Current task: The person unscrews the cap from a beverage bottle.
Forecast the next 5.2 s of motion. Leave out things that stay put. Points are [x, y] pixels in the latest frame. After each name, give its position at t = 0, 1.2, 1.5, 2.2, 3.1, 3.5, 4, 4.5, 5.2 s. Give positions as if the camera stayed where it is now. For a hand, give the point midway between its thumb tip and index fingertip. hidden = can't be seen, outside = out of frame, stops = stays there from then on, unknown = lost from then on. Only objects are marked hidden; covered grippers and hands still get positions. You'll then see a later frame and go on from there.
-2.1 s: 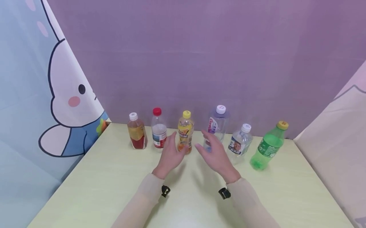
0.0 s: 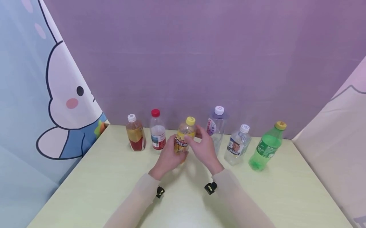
yellow-labelled iced tea bottle: [184, 137] [196, 147] [198, 147] [200, 152] stops
yellow bottle cap: [190, 120] [212, 132] [214, 134] [221, 145] [222, 146] stops
left hand: [182, 143] [194, 153] [195, 154] [193, 155] stops
right hand: [188, 130] [205, 144] [209, 146] [222, 144] [219, 147] stops

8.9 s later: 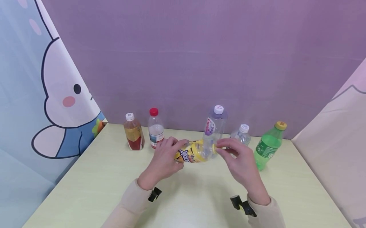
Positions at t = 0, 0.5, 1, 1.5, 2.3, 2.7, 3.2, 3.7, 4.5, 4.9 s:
yellow-labelled iced tea bottle: [193, 151] [194, 151] [194, 150] [195, 149] [186, 142] [183, 140] [180, 138] [180, 134] stops
yellow bottle cap: [216, 149] [217, 148] [218, 147] [220, 145] [217, 152] [217, 162] [213, 179] [209, 197] [208, 201] [209, 202]
left hand: [185, 153] [185, 154] [185, 153] [185, 153] [181, 148] [182, 147] [182, 142] [182, 137] stops
right hand: [216, 149] [216, 149] [217, 148] [218, 147] [215, 153] [212, 164] [208, 181] [206, 200] [204, 208] [204, 208]

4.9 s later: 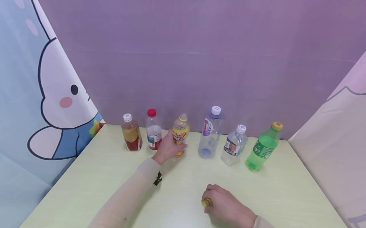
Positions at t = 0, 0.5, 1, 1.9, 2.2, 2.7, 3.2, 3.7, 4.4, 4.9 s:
clear Ganten water bottle: [210, 134] [210, 134] [210, 134] [210, 134] [210, 134] [210, 134] [210, 137] [210, 140] [210, 144] [208, 144]
white bottle cap: [216, 110] [216, 110] [216, 110] [216, 110] [216, 110] [216, 110] [216, 113] [218, 117] [224, 121] [226, 124]
left hand: [181, 137] [181, 137] [181, 137] [182, 137] [181, 137] [181, 137] [180, 138] [179, 144] [189, 151] [196, 152]
right hand: [202, 209] [202, 207] [205, 178] [217, 124] [215, 117] [214, 114] [214, 118] [212, 123] [216, 127] [218, 129]

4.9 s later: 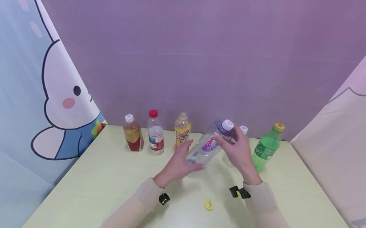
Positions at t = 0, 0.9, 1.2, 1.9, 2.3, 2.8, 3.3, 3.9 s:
clear Ganten water bottle: [209, 145] [208, 147] [206, 149] [205, 149] [203, 152] stops
white bottle cap: [228, 125] [229, 129] [227, 131] [229, 134] [228, 139] [228, 145] [228, 149] [227, 149]
left hand: [197, 152] [198, 155] [196, 156] [191, 155] [188, 156] [186, 156] [186, 156] [184, 154]
right hand: [219, 130] [219, 135] [217, 138] [221, 140] [224, 143] [229, 143] [227, 146] [226, 146]

